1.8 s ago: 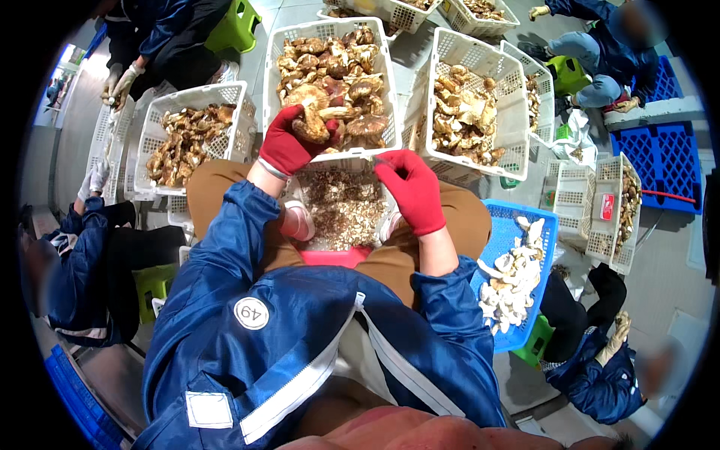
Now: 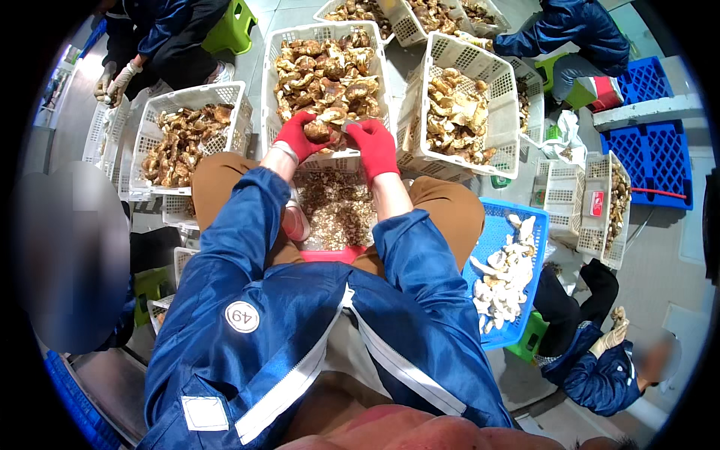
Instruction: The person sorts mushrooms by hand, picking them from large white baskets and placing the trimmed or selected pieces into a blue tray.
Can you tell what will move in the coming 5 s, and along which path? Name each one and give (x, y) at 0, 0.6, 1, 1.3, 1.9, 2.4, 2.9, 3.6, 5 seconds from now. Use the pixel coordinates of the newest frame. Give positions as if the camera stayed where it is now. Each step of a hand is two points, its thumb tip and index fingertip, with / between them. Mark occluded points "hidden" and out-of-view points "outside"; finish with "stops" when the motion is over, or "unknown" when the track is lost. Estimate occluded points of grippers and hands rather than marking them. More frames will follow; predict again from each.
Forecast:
small metal knife: (347, 126) (349, 166) (351, 190) (345, 180) (366, 185) (368, 192) (363, 194) (366, 178) hidden
brown-capped mushroom with slim stem: (323, 127) (330, 163) (331, 185) (332, 189) (344, 190) (342, 193) (333, 203) (335, 209) hidden
left hand: (311, 114)/(323, 117) (324, 178)/(333, 157) (328, 198)/(336, 180) (319, 191)/(338, 179) (321, 182)/(344, 173) (323, 190)/(344, 180) (333, 196)/(350, 180) (338, 192)/(361, 177) (423, 103)/(420, 101)
right hand: (349, 126)/(352, 127) (351, 178)/(356, 175) (357, 194)/(356, 179) (358, 192)/(355, 179) (367, 183)/(364, 180) (375, 188)/(377, 191) (369, 197)/(374, 195) (368, 183)/(368, 180) (359, 209)/(362, 202)

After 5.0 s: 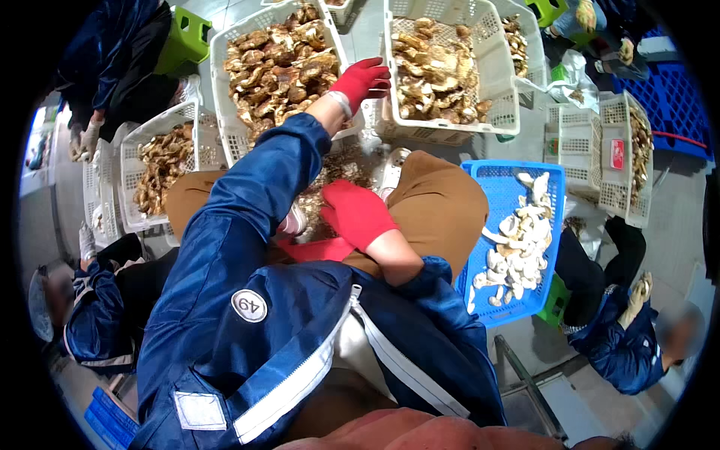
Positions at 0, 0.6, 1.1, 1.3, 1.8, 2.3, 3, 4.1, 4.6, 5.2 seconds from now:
small metal knife: hidden hidden hidden (294, 189) (299, 206) (295, 214) (293, 213) (303, 193) (302, 212) hidden
round-capped mushroom with thick stem: hidden hidden (287, 124) (281, 174) (284, 204) (287, 209) (281, 218) (271, 234) (268, 227) (371, 85)
left hand: (379, 65)/(379, 62) (315, 79)/(321, 70) (288, 149)/(298, 125) (285, 193)/(283, 158) (287, 223)/(287, 183) (279, 217)/(292, 193) (274, 211)/(291, 197) (275, 200)/(307, 231) (270, 202)/(307, 205) (354, 70)/(369, 75)
right hand: (323, 208)/(327, 198) (305, 212)/(311, 206) (320, 174)/(326, 166) (300, 196)/(302, 188) (303, 212)/(298, 199) (300, 217)/(301, 201) (299, 217)/(306, 208) (307, 206)/(302, 192) (306, 214)/(304, 201) (319, 231)/(320, 224)

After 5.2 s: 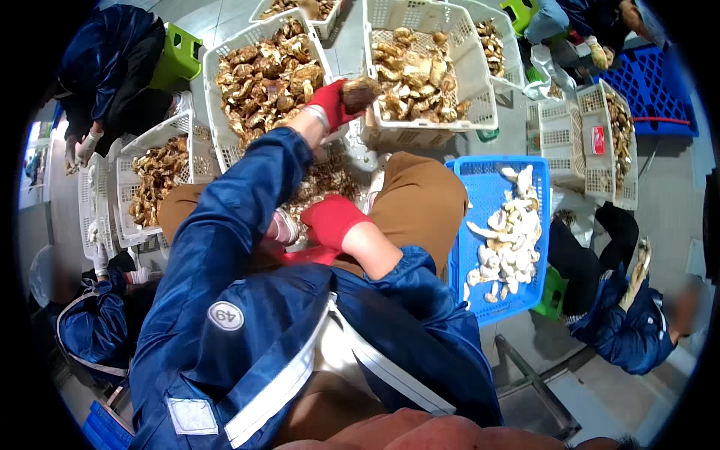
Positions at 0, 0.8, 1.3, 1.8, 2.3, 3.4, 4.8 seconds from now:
small metal knife: hidden hidden hidden (296, 178) (295, 225) (310, 196) hidden
large ragged dark-capped mushroom: hidden hidden (276, 42) (279, 199) (284, 223) (304, 194) (300, 208)
left hand: (342, 79)/(356, 84) (289, 61)/(264, 62) (291, 43)/(279, 45) (281, 194)/(294, 178) (290, 242)/(293, 220) (297, 210)/(307, 181) (310, 218)/(306, 184)
right hand: (312, 229)/(313, 223) (295, 221)/(314, 222) (299, 203)/(307, 195) (302, 188)/(310, 181) (302, 222)/(301, 211) (312, 200)/(316, 189) (324, 195)/(324, 188)

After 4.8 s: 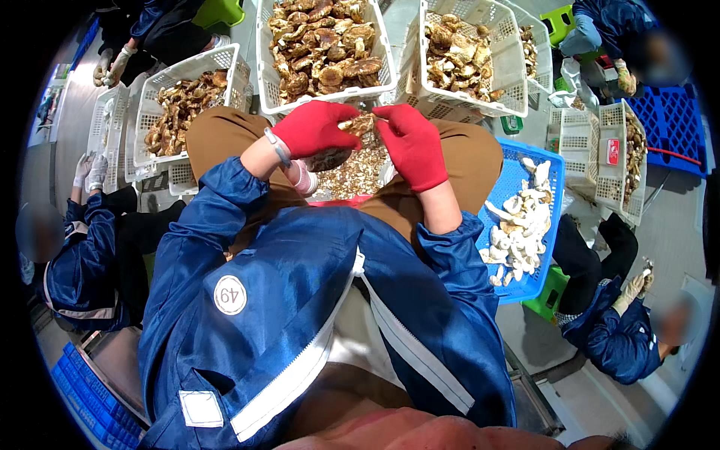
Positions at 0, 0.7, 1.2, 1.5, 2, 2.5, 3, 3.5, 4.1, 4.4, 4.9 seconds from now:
small metal knife: hidden (371, 118) hidden hidden hidden hidden hidden hidden (361, 83) (361, 103) (356, 107)
large ragged dark-capped mushroom: (341, 143) (355, 127) (361, 90) (434, 35) (440, 35) stops
large mushroom with wide flat cap: hidden hidden hidden hidden hidden hidden hidden (346, 18) (335, 88) (330, 104) (334, 108)
left hand: (358, 146)/(355, 118) (359, 143)/(356, 124) (366, 60)/(369, 62) (424, 16)/(424, 25) (420, 23)/(419, 21) (363, 43)/(360, 27) (358, 62)/(360, 62) (341, 38)/(350, 27) (340, 104)/(336, 77) (336, 118)/(337, 89) (335, 120)/(340, 91)
right hand: (379, 124)/(380, 118) (376, 126)/(380, 119) (395, 133)/(399, 130) (369, 144)/(372, 142) (383, 129)/(387, 129) (368, 126)/(371, 123) (366, 119)/(372, 118) (375, 98)/(380, 99) (365, 89)/(371, 90) (363, 113)/(370, 108) (359, 117)/(363, 110)

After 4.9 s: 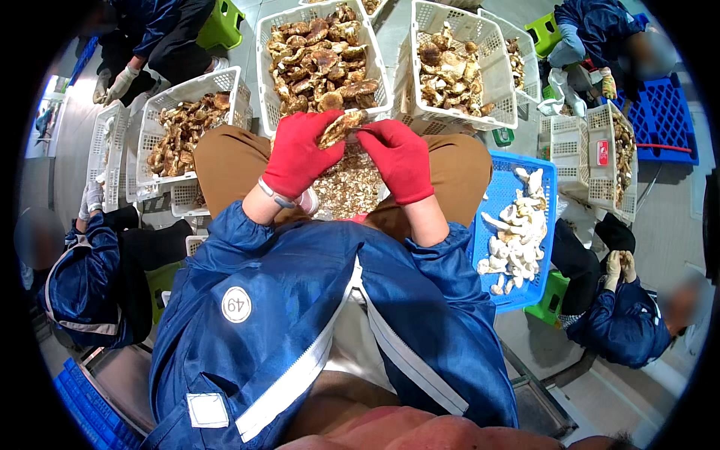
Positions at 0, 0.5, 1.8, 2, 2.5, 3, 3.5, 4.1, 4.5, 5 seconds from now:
small metal knife: (359, 128) (375, 126) hidden hidden (378, 132) (376, 138) (374, 143) (406, 117) hidden hidden
right hand: (362, 138)/(366, 131) (368, 138)/(372, 137) (361, 144)/(369, 136) (370, 133)/(374, 128) (380, 133)/(379, 134) (373, 133)/(377, 130) (382, 134)/(385, 136) (400, 127)/(402, 123) (352, 146)/(361, 140) (357, 139)/(366, 133)

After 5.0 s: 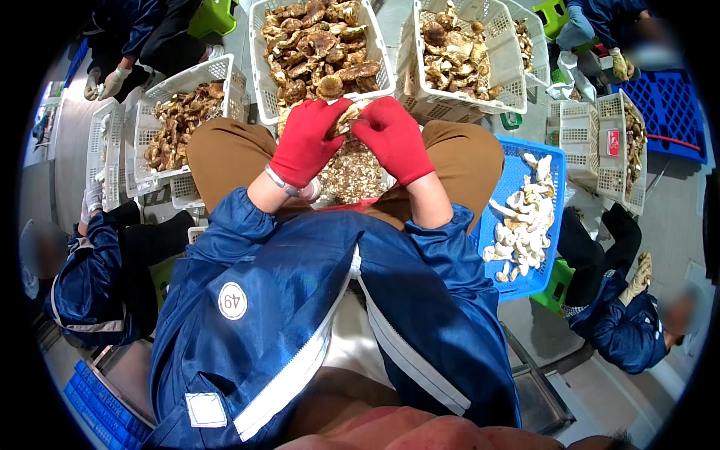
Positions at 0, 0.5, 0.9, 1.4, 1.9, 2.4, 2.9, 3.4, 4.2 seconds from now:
small metal knife: hidden hidden hidden hidden (362, 112) (371, 108) (379, 104) (382, 108) hidden
large mushroom with wide flat cap: (340, 119) (338, 125) (341, 125) (342, 127) (325, 125) (314, 144) (309, 145) (297, 142) (357, 74)
left hand: (340, 136)/(351, 103) (336, 135)/(352, 111) (331, 138)/(346, 110) (331, 138)/(347, 112) (333, 124)/(340, 105) (323, 114)/(338, 113) (309, 116)/(336, 112) (305, 123)/(335, 126) (367, 82)/(380, 72)
right hand: (355, 128)/(364, 121) (355, 128)/(362, 125) (396, 111)/(401, 109) (362, 122)/(368, 115) (368, 120)/(377, 117) (372, 119)/(373, 112) (377, 119)/(374, 108) (382, 112)/(374, 107) (376, 133)/(379, 131)

